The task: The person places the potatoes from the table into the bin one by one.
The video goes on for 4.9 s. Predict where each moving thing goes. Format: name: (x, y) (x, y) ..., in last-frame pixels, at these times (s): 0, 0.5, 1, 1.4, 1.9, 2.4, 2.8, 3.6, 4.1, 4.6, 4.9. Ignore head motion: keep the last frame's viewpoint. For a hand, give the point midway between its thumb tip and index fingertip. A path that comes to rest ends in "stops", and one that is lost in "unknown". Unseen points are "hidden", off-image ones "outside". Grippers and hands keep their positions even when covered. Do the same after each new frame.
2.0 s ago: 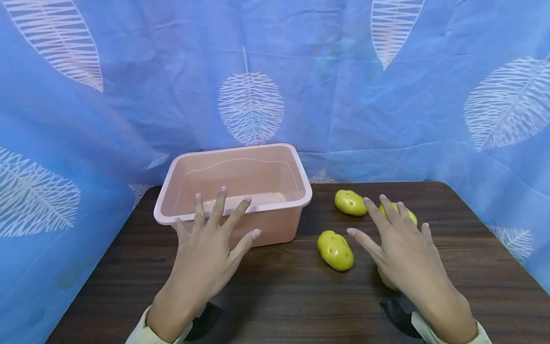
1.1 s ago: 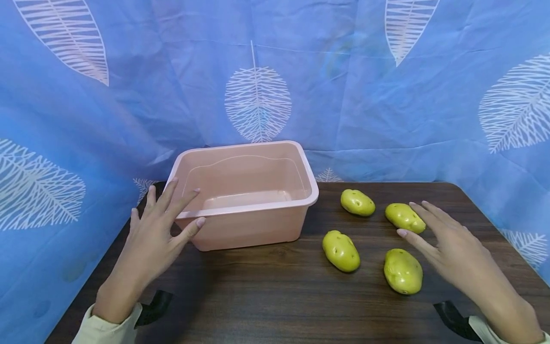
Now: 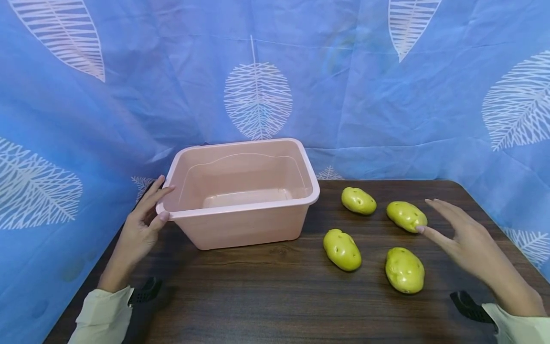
yellow potato: (407, 217) (407, 217) (407, 217) (404, 214) (403, 213) (410, 211) (410, 206) (386, 199) (353, 192) (311, 186) (286, 185)
right hand: (428, 212) (418, 207) (403, 209) (399, 210) (399, 211) (406, 208) (407, 202) (382, 196) (350, 189) (308, 184) (284, 182)

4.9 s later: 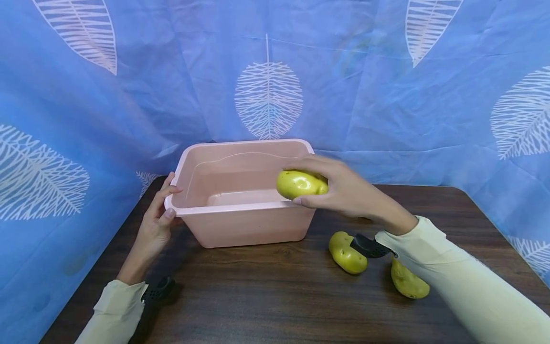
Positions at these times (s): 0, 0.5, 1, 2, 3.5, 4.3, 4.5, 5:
yellow potato: (302, 185) (275, 178) (253, 165) (231, 150) (217, 174) (246, 203) stops
right hand: (297, 183) (268, 178) (247, 161) (226, 144) (212, 168) (216, 164) (220, 156) (253, 135)

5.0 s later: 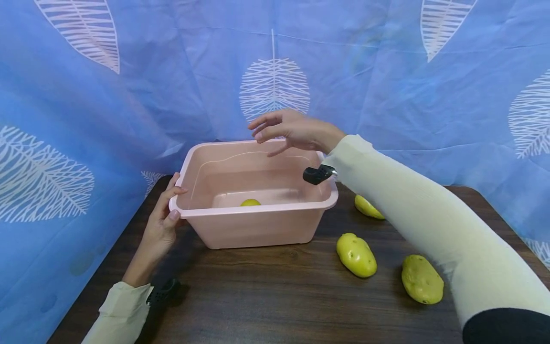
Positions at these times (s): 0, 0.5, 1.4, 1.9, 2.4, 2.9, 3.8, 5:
yellow potato: (368, 207) (368, 207) (368, 207) (368, 207) (368, 207) (377, 205) (377, 201) (384, 189)
right hand: (259, 134) (313, 137) (385, 177) (394, 187) (386, 195) (372, 197) (372, 198) (377, 182)

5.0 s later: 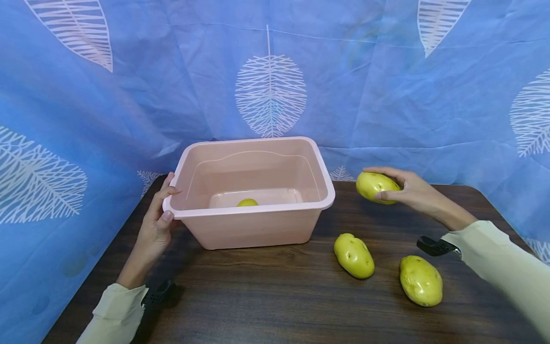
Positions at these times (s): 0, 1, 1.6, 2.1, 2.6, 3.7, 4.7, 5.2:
yellow potato: (378, 187) (356, 180) (309, 166) (278, 155) (256, 143) (245, 149) (249, 165) (251, 173)
right hand: (375, 180) (354, 175) (307, 159) (277, 146) (255, 132) (244, 141) (249, 160) (254, 164)

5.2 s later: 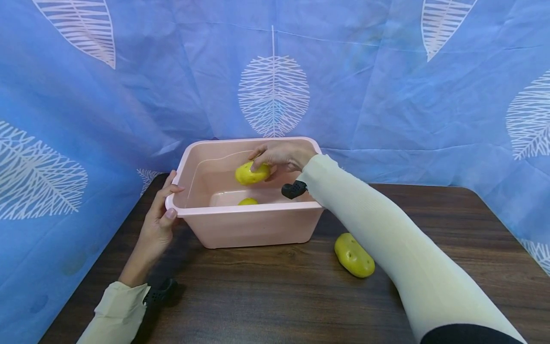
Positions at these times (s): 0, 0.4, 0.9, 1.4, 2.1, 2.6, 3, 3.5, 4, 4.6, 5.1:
yellow potato: (253, 173) (241, 190) stops
right hand: (256, 164) (258, 157) (266, 150) (280, 150) (336, 150) (374, 171) (388, 189) (390, 207) (390, 229) (413, 257) (412, 273)

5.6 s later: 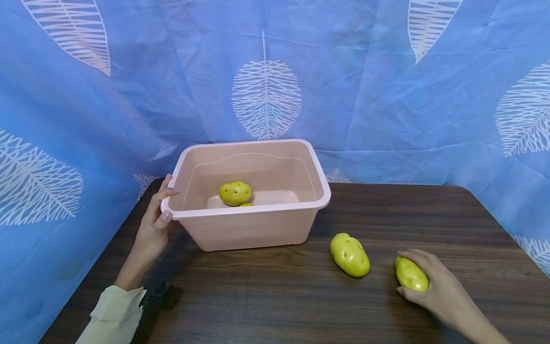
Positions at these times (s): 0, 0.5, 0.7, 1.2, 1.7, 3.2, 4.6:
large yellow potato: (413, 274) (411, 262) (409, 254) (403, 236) (386, 214) (282, 147) (267, 157)
right hand: (403, 270) (401, 255) (401, 247) (399, 229) (382, 207) (281, 137) (264, 151)

